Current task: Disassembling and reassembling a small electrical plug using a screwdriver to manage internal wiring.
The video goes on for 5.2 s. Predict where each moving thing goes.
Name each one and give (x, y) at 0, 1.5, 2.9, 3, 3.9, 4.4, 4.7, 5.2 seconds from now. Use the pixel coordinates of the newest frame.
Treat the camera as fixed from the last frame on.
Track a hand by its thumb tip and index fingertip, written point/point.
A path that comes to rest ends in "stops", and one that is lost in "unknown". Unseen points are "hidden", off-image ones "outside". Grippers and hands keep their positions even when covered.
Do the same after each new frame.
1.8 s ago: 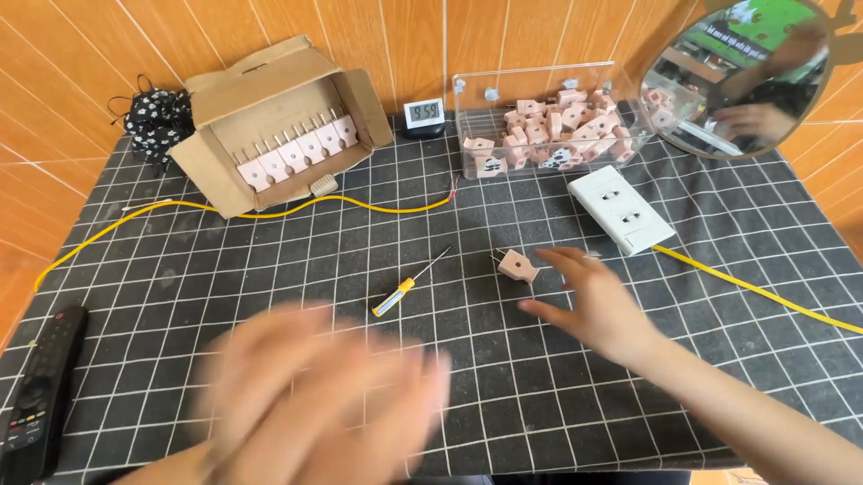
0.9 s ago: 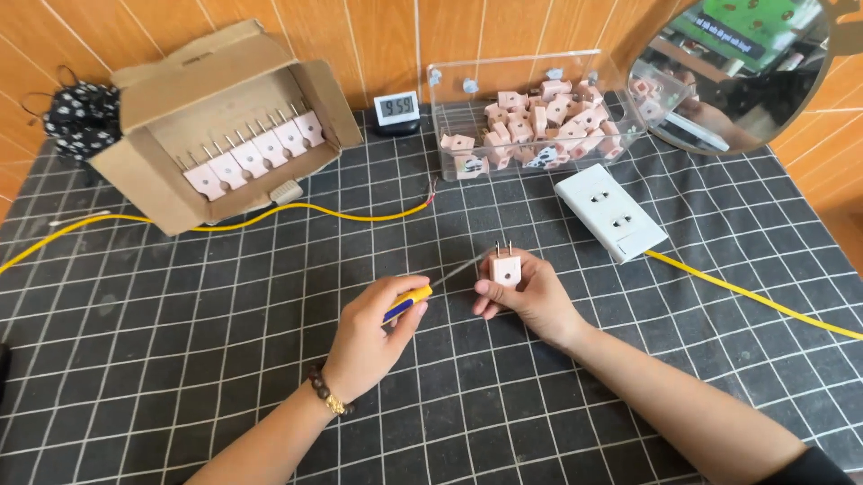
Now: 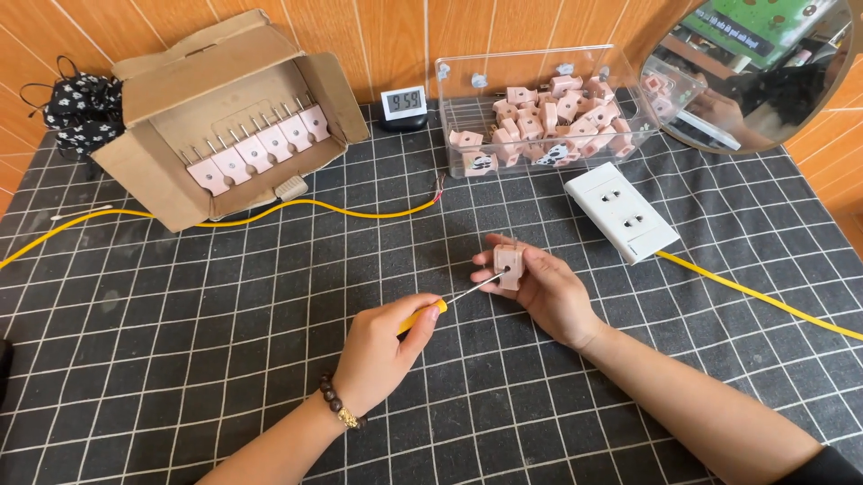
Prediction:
yellow-handled screwdriver: (440, 306) (430, 309) (429, 303) (428, 299) (420, 299) stops
pink two-pin plug: (508, 267) (512, 269) (507, 272) (506, 273) (510, 271) (477, 329) (364, 183) (323, 125)
left hand: (436, 316)/(441, 300) (419, 293)/(441, 314) (419, 300)/(424, 293) (416, 297)/(426, 294) (415, 304)/(428, 294) (455, 335)/(462, 301) (352, 193)/(352, 175) (286, 107)/(297, 95)
right hand: (527, 251)/(486, 242) (504, 283)/(511, 244) (505, 262)/(489, 253) (506, 262)/(491, 253) (496, 282)/(508, 254) (471, 342)/(476, 307) (468, 329)/(489, 260) (472, 335)/(477, 281)

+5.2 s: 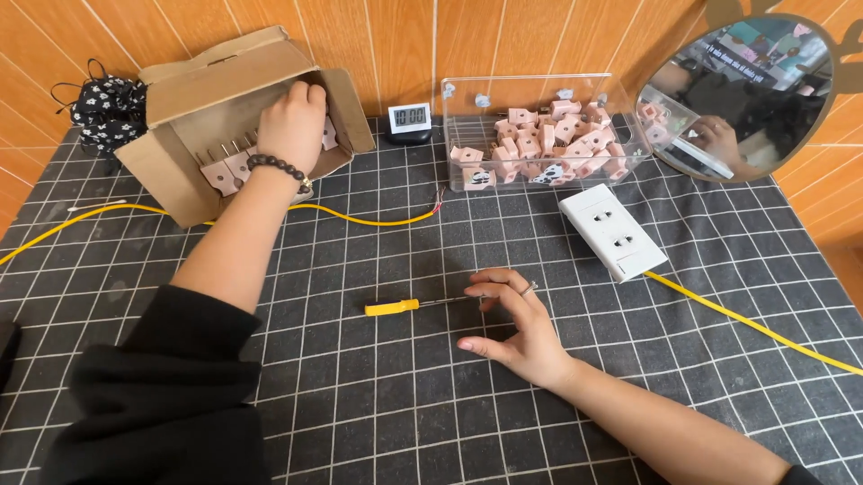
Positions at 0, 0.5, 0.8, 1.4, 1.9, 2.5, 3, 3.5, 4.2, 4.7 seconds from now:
pink two-pin plug: (333, 138) (306, 93) stops
pink two-pin plug: (467, 155) (467, 155) (467, 155) (467, 155) (467, 155) (467, 155) (467, 155) (470, 109) (486, 303) (521, 282)
left hand: (299, 118)/(310, 108) (309, 133)/(312, 117) (410, 293)/(412, 264) (444, 350)/(438, 304) (446, 348)/(438, 301) (446, 347)/(439, 300) (446, 348)/(439, 301) (445, 346)/(439, 300) (407, 309)/(402, 287) (411, 324)/(421, 307)
right hand: (461, 345)/(469, 293) (463, 335)/(467, 297) (463, 326)/(461, 308) (488, 219)/(484, 216) (524, 113)/(529, 90) (534, 128)/(515, 120) (469, 145)/(487, 143) (460, 125)/(468, 122) (503, 299)/(472, 277) (523, 289)/(504, 261)

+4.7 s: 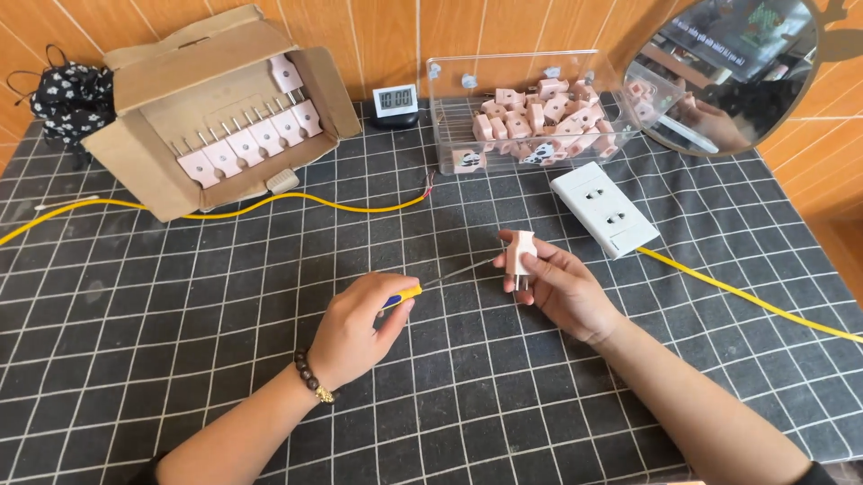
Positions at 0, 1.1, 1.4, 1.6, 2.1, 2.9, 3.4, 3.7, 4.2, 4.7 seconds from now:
yellow-handled screwdriver: (414, 290) (424, 291) (415, 300) (419, 304) (435, 301) (426, 293) stops
pink two-pin plug: (520, 253) (509, 263) (510, 266) (507, 268) (514, 272) (513, 270) (512, 270) (509, 269) stops
left hand: (411, 302)/(421, 284) (414, 296)/(428, 284) (412, 302)/(432, 294) (410, 304)/(437, 297) (423, 308)/(442, 290) (407, 284)/(425, 284) (408, 282)/(419, 280) (407, 283)/(421, 280) (404, 282)/(414, 266) (410, 283)/(424, 276)
right hand: (523, 261)/(501, 236) (530, 264)/(490, 250) (529, 268)/(489, 252) (526, 270)/(488, 251) (522, 287)/(500, 262) (512, 285)/(500, 257) (509, 286)/(496, 257) stops

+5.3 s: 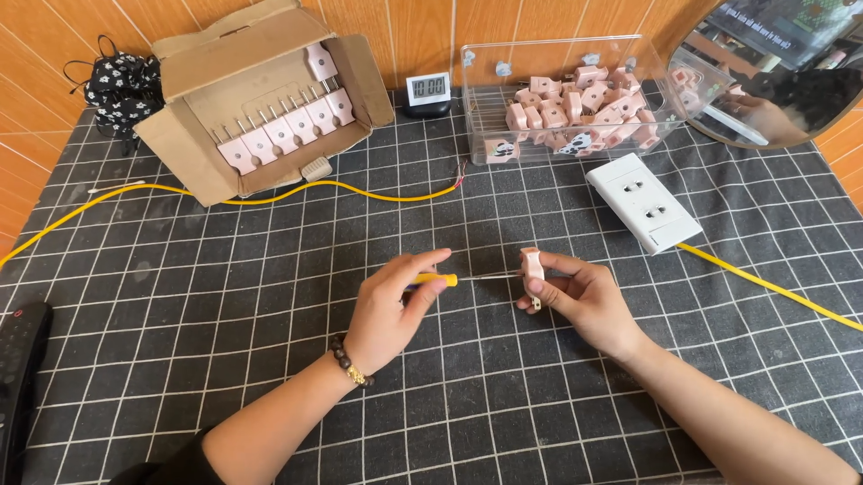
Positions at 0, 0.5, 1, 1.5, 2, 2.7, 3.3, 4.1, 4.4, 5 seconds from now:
left hand: (440, 286)/(451, 253) (432, 276)/(449, 264) (435, 280)/(448, 270) (443, 286)/(450, 258) (442, 288)/(454, 265) (445, 286)/(454, 273) (443, 282)/(450, 273) (454, 296)/(457, 280) (455, 296)/(459, 280) (447, 290)/(458, 273)
right hand: (528, 281)/(521, 254) (528, 282)/(519, 255) (527, 284)/(520, 254) (525, 286)/(520, 258) (528, 281)/(521, 256) (527, 283)/(520, 257) (526, 284)/(519, 258) (537, 267)/(542, 250) (535, 265)/(542, 249) (555, 260)/(525, 242)

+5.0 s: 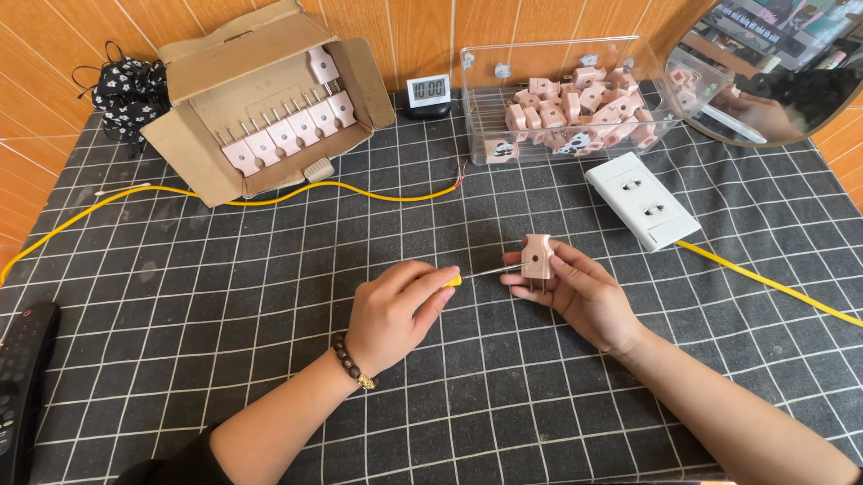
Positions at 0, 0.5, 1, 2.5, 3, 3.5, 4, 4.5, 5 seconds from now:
left hand: (447, 286)/(458, 270) (442, 292)/(462, 281) (444, 293)/(463, 279) (449, 290)/(454, 254) (441, 284)/(452, 268) (440, 280)/(449, 270) (429, 272)/(444, 277) (439, 277)/(452, 278) (442, 281)/(456, 274)
right hand: (554, 256)/(525, 239) (552, 262)/(517, 242) (543, 269)/(522, 242) (534, 275)/(525, 243) (532, 276)/(524, 247) (530, 283)/(529, 255) (537, 277)/(540, 252) (547, 258)/(554, 245) (543, 259)/(537, 250)

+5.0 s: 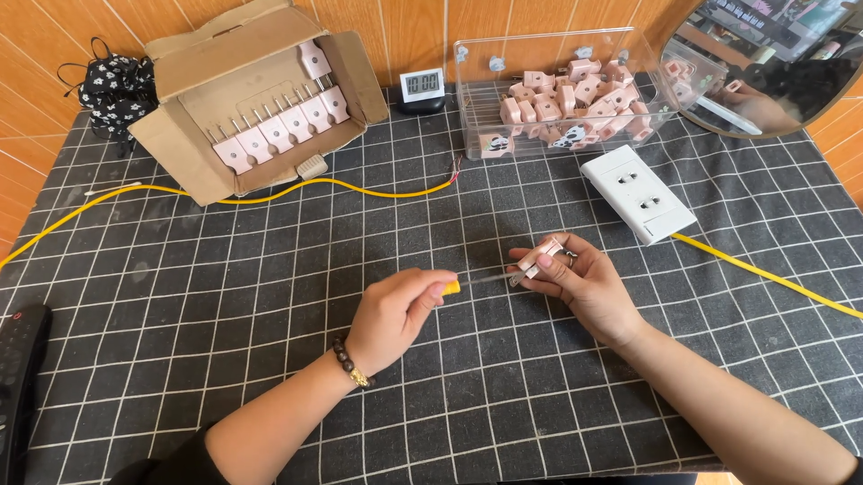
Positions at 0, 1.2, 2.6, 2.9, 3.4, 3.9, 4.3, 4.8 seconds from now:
pink two-pin plug: (539, 257) (541, 261) (539, 250) (537, 249) (543, 241) (552, 232) (545, 233) (545, 233)
metal plug prong: hidden (520, 272) (487, 273) stops
right hand: (539, 254)/(534, 245) (536, 268)/(524, 242) (539, 262)/(536, 228) (540, 256)/(536, 230) (541, 253)/(543, 246) (560, 238)/(562, 248) (571, 239)/(572, 208) (548, 273)/(534, 245)

